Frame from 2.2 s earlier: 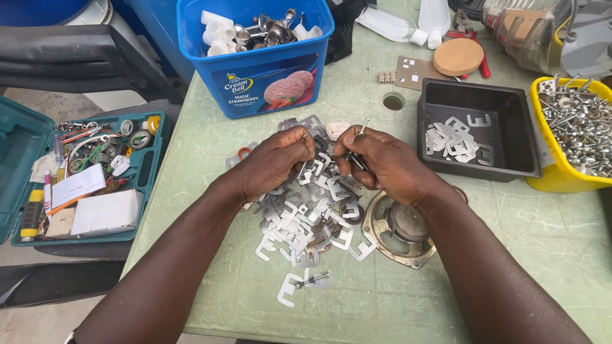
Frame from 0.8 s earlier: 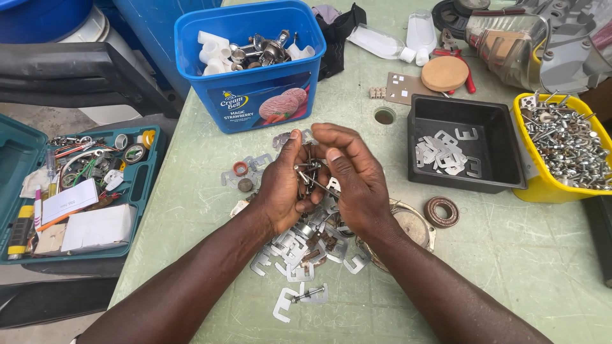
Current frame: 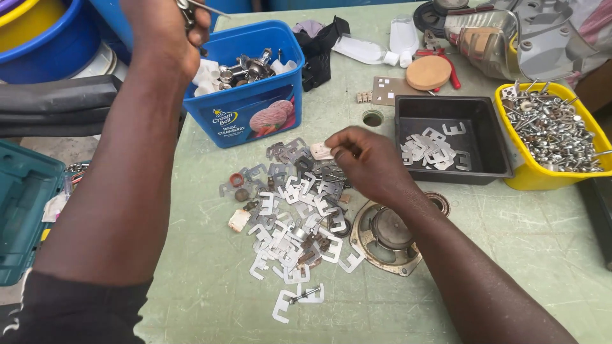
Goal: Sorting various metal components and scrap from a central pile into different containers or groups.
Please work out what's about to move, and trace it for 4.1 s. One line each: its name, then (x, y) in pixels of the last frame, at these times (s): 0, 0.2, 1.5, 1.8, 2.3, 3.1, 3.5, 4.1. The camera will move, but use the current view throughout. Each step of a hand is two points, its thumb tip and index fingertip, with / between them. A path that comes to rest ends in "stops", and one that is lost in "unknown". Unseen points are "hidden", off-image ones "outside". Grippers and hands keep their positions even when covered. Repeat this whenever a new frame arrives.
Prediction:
left hand: outside (255, 50)/(245, 57) (303, 250)/(303, 242) (295, 224)/(297, 222) (289, 200)/(301, 196) (280, 192)/(294, 172) (248, 142)/(263, 143) (239, 202)/(244, 190)
right hand: (335, 152)/(328, 149) (322, 180)/(316, 176) (323, 204)/(315, 200) (322, 241)/(319, 225) (308, 208)/(314, 212) (319, 249)/(317, 233) (315, 221)/(315, 221) (334, 168)/(315, 159)

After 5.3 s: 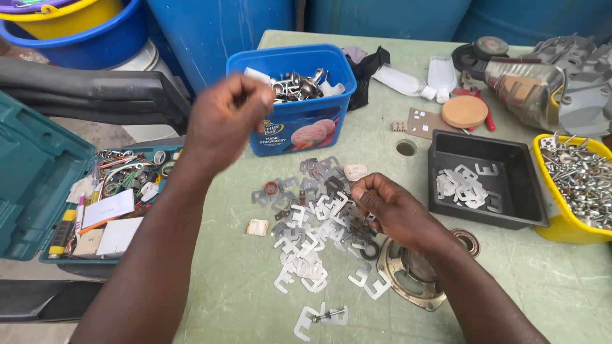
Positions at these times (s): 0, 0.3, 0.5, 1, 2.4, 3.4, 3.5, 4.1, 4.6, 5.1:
left hand: (268, 96)/(269, 99) (279, 63)/(279, 50) (239, 101)/(249, 92) (269, 188)/(283, 179) (276, 222)/(276, 209) (277, 196)/(293, 195) (277, 197)/(293, 194) (290, 221)/(292, 211) (293, 202)/(293, 200) (288, 189)/(302, 186)
right hand: (357, 193)/(354, 199) (357, 163)/(358, 171) (340, 69)/(348, 75) (342, 185)/(341, 185) (378, 213)/(373, 210) (374, 206)/(360, 210) (372, 207)/(360, 210) (346, 219)/(349, 220) (346, 215)/(348, 216) (352, 204)/(347, 209)

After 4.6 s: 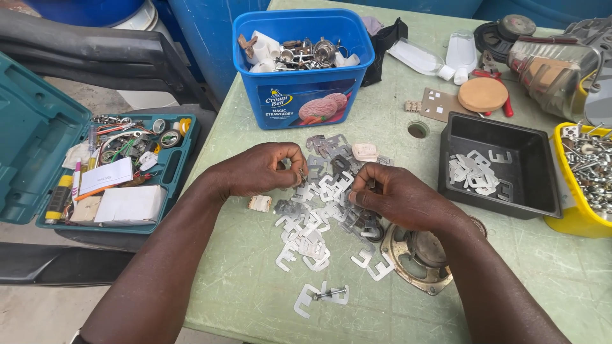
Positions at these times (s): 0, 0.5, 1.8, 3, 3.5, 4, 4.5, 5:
long dark metal bracket: hidden hidden (374, 169) (318, 15) (310, 41) stops
bunch of thin nails: hidden hidden hidden hidden hidden (358, 181) (363, 188) (346, 162)
left hand: (298, 180)/(298, 177) (294, 165)/(308, 163) (292, 173)/(300, 166) (285, 27)/(295, 16) (292, 53)/(299, 29) (357, 188)/(362, 183) (357, 190)/(355, 193) (343, 169)/(355, 160)
right hand: (353, 196)/(355, 197) (359, 185)/(354, 190) (388, 152)/(390, 146) (338, 9)/outside (390, 167)/(393, 166) (388, 210)/(389, 196) (403, 193)/(389, 187) (399, 197)/(389, 190)

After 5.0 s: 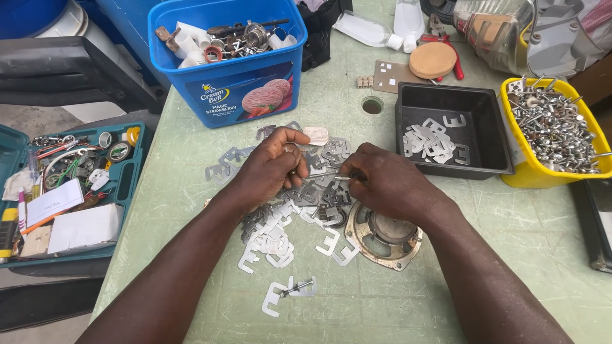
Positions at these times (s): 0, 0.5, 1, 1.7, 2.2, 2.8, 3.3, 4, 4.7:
black metal ring: (335, 217) (335, 217) (340, 203) (347, 183) (351, 178) (356, 172) hidden hidden hidden
bunch of thin nails: (296, 153) (314, 171) (329, 177) (322, 175) (300, 156) (285, 181) (290, 206) (294, 183) (308, 203)
E-shaped metal plate: hidden hidden hidden hidden hidden hidden (352, 179) (319, 218) hidden
left hand: (295, 160)/(306, 149) (302, 163)/(315, 162) (321, 173)/(316, 177) (311, 175)/(307, 182) (297, 161)/(300, 152) (296, 169)/(313, 166) (294, 222)/(296, 209) (293, 194)/(309, 186) (309, 206)/(319, 205)
right hand: (355, 181)/(346, 175) (344, 184)/(346, 180) (340, 224)/(345, 214) (354, 175)/(339, 177) (320, 211)/(324, 202) (355, 156)/(347, 160) (357, 149)/(343, 157) (326, 190)/(318, 197) (351, 187)/(344, 185)

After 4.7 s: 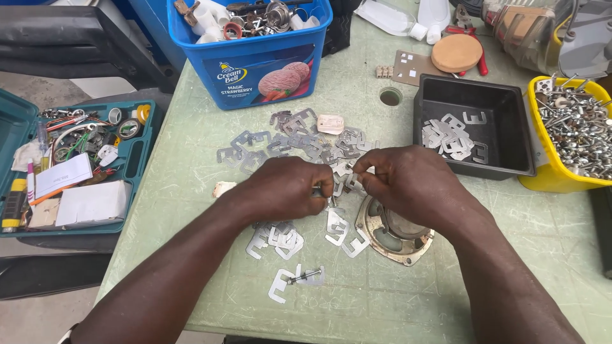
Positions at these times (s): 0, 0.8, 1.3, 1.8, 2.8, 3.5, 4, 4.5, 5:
rounded white ceramic piece: (330, 124) (330, 124) (330, 124) (330, 124) (342, 125) (323, 170) (326, 167) (234, 87) (222, 7)
bunch of thin nails: (319, 192) (317, 154) (292, 118) hidden hidden hidden hidden hidden hidden
left hand: (320, 196)/(331, 195) (322, 145)/(323, 151) (295, 108)/(303, 99) outside (343, 138)/(350, 118) (335, 179)/(340, 170) (337, 174)/(334, 177) (264, 90)/(268, 77) (254, 9)/outside
right hand: (365, 179)/(358, 176) (362, 171)/(363, 172) (360, 163)/(358, 156) outside (390, 149)/(382, 140) (369, 170)/(364, 167) (415, 128)/(387, 129) (368, 181)/(367, 178) outside

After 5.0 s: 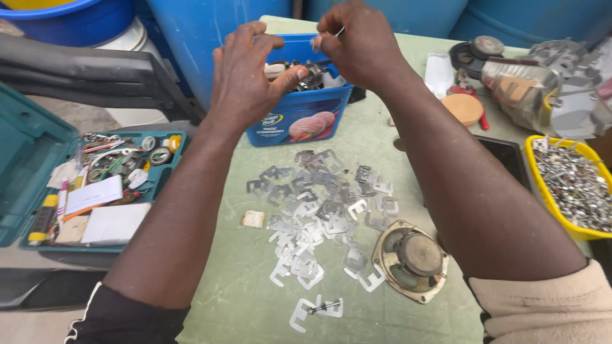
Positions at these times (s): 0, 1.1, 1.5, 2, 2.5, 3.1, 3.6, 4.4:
small metal-framed speaker: (410, 260) (410, 260) (410, 260) (410, 260) (410, 260) (411, 263) (483, 286) (484, 296)
rust-stained white ceramic block: (252, 219) (252, 82) (267, 70) stops
long steel bolt: (324, 307) (324, 307) (315, 311) (333, 269) hidden hidden hidden hidden
left hand: (301, 73)/(284, 47) (274, 91)/(263, 78) (290, 123)/(285, 117) (330, 275)/(328, 275) (283, 66)/(281, 55) (307, 312)/(314, 232) (330, 245)/(330, 199) (448, 292)/(447, 289)
right hand: (320, 34)/(324, 31) (362, 49)/(360, 45) (321, 306)/(317, 289) (343, 274)/(346, 273) (459, 253)/(460, 246) (402, 279)/(418, 227) (470, 288)/(489, 253) (465, 301)/(492, 261)

